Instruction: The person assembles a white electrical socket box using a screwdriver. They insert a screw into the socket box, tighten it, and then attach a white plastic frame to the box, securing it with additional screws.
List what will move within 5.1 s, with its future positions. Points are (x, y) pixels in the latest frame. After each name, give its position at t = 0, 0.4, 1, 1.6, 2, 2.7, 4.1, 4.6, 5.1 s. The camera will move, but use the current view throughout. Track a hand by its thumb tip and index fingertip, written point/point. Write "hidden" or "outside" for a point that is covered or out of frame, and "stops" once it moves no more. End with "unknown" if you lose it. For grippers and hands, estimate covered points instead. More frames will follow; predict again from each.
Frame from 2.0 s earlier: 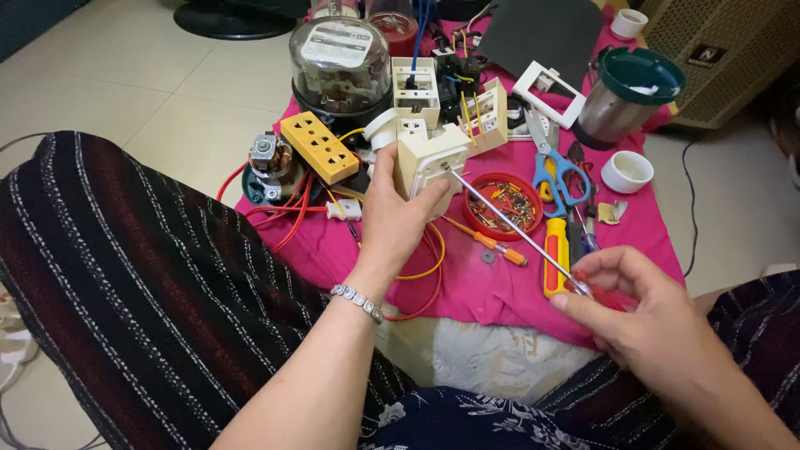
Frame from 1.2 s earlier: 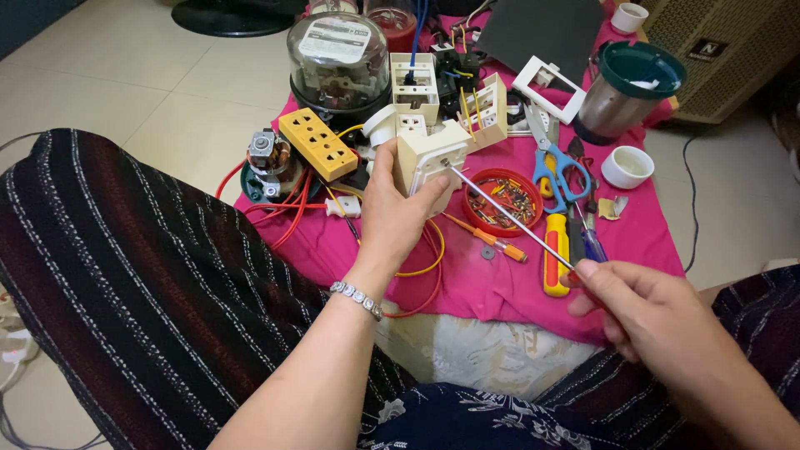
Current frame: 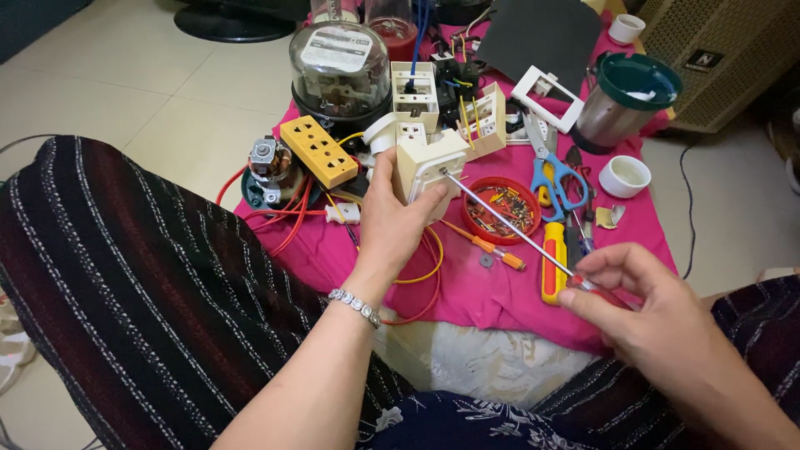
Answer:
right hand: (572, 294)/(579, 278) (574, 286)/(585, 265) (567, 303)/(583, 276) (566, 300)/(576, 295) (559, 304)/(568, 275) (563, 310)/(579, 286) (586, 289)/(576, 286) (582, 291)/(577, 293) (578, 296)/(577, 291)

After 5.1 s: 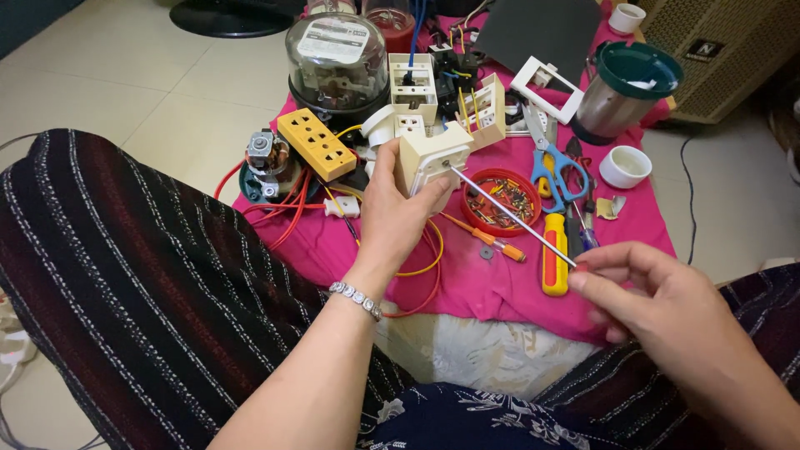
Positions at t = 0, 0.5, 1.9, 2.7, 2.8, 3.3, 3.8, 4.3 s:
right hand: (580, 285)/(579, 280) (578, 283)/(580, 270) (590, 269)/(576, 256) (591, 274)/(578, 280) (590, 270)/(573, 292) (590, 270)/(571, 282) (584, 278)/(583, 273) (573, 284)/(553, 267)

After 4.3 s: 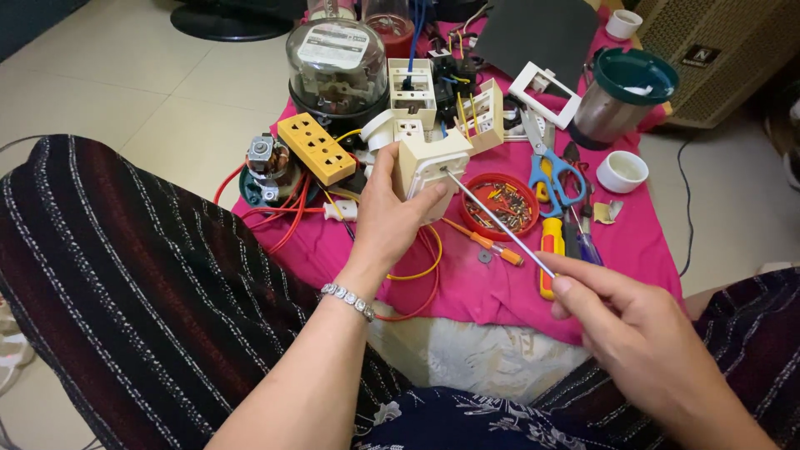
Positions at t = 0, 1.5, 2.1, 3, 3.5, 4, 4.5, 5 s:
white socket box with rectangular slot: (434, 169) (429, 176) (435, 189) (433, 187) (435, 190) (417, 190) (422, 205) (438, 214)
long screwdriver with red handle: (534, 256) (532, 260) (514, 276) (512, 277) (522, 263) (544, 201) (531, 189) (557, 193)
left hand: (440, 191)/(411, 147) (438, 199)/(405, 136) (442, 206)/(427, 167) (441, 203)/(425, 165) (442, 200)/(421, 158) (381, 149)/(385, 165) (384, 147)/(410, 162) (408, 162)/(412, 177)
right hand: (566, 289)/(547, 273) (571, 268)/(528, 258) (535, 308)/(509, 273) (535, 300)/(504, 268) (547, 284)/(516, 279) (550, 226)/(548, 211) (535, 214)/(543, 192) (444, 217)/(449, 207)

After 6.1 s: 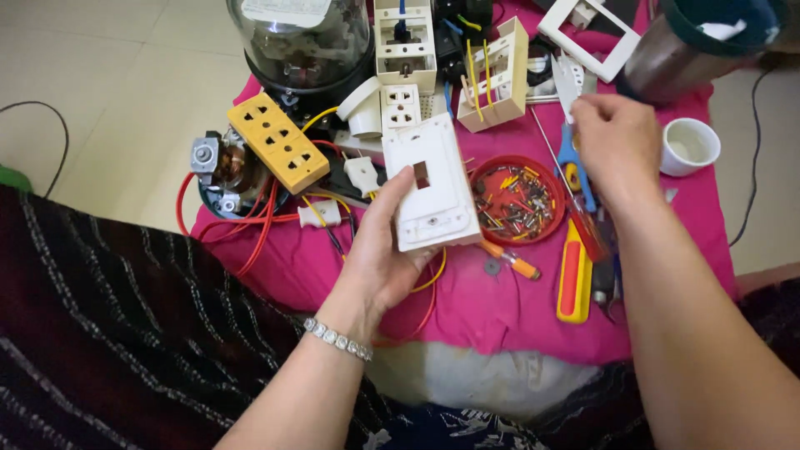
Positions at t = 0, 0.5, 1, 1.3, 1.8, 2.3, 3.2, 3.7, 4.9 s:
white socket box with rectangular slot: (430, 184) (460, 178) (451, 184) (435, 196) (421, 183) (413, 166) (432, 181) (448, 212) (450, 214)
white plastic cover frame: (589, 32) (639, 10) (575, 36) (491, 133) (436, 178) (428, 159) (433, 180) (448, 212) (451, 213)
left hand: (405, 177)/(432, 173) (431, 184)/(451, 159) (432, 184)/(438, 158) (432, 186)/(408, 171) (387, 168)/(388, 161) (407, 172)/(400, 145) (415, 168)/(415, 154) (420, 156)/(433, 163) (419, 160)/(435, 162)
right hand: (581, 106)/(585, 105) (638, 59)/(651, 47) (578, 83)/(593, 68) (498, 188)/(510, 176) (417, 229)/(473, 158) (412, 222)/(470, 152) (461, 158)/(451, 179) (460, 158)/(450, 170) (465, 156)/(460, 165)

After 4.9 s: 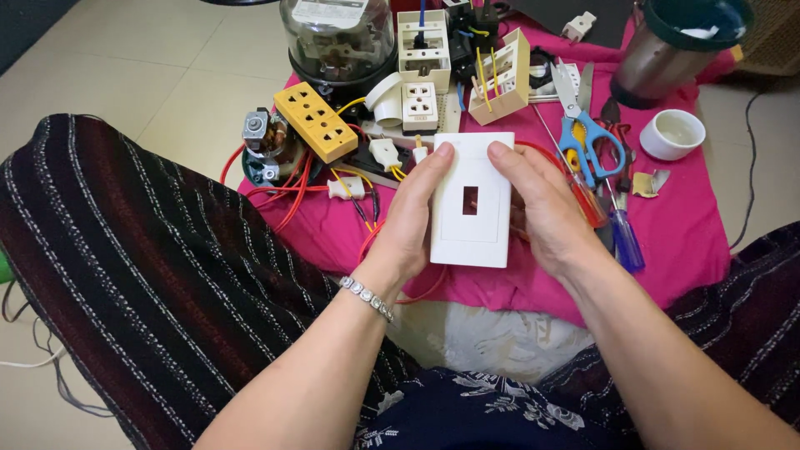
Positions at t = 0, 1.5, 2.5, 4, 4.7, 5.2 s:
white socket box with rectangular slot: (471, 200) (461, 129) (487, 106) (441, 96) stops
white plastic cover frame: (472, 199) (462, 127) (496, 98) (449, 93) stops
left hand: (446, 145)/(457, 151) (467, 162)/(457, 147) (422, 141)/(417, 146) (438, 151)/(422, 138) stops
right hand: (491, 142)/(483, 154) (499, 144)/(482, 160) (518, 120)/(497, 150) (540, 94)/(537, 96) (557, 82)/(552, 83) (543, 78)/(540, 80)

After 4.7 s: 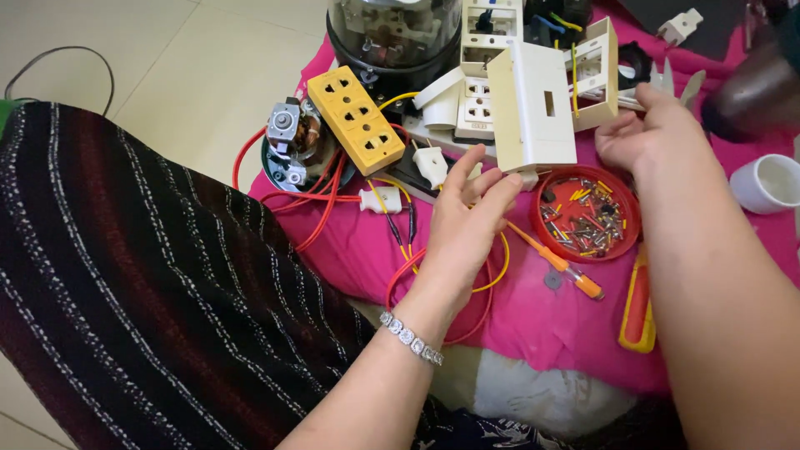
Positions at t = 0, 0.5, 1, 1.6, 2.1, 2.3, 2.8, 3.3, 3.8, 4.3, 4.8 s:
open cream junction box: (592, 77) (592, 82) (596, 105) (590, 102) (592, 101) (592, 101) (592, 101) (592, 101) (592, 101) (592, 101) (662, 63)
white slotted mounting plate: (638, 96) (642, 87) (649, 97) (632, 95) (630, 92) (633, 91) (631, 123) stops
left hand: (509, 182)/(483, 149) (507, 183)/(482, 150) (507, 184)/(484, 152) (508, 186)/(494, 155) (509, 186)/(495, 157) (510, 187)/(496, 156) (506, 187)/(492, 157) (489, 191)/(491, 164) (496, 185)/(495, 162) (508, 186)/(507, 158) (507, 183)/(508, 156)
right hand: (643, 88)/(636, 88) (631, 83)/(624, 83) (635, 110)/(629, 114) (620, 112)/(627, 104) (612, 108)/(650, 115) (641, 95)/(652, 104) (764, 198)/(758, 230) (663, 133)/(661, 155) (661, 123)/(657, 146) (665, 82)/(654, 108) (702, 57)/(678, 77)

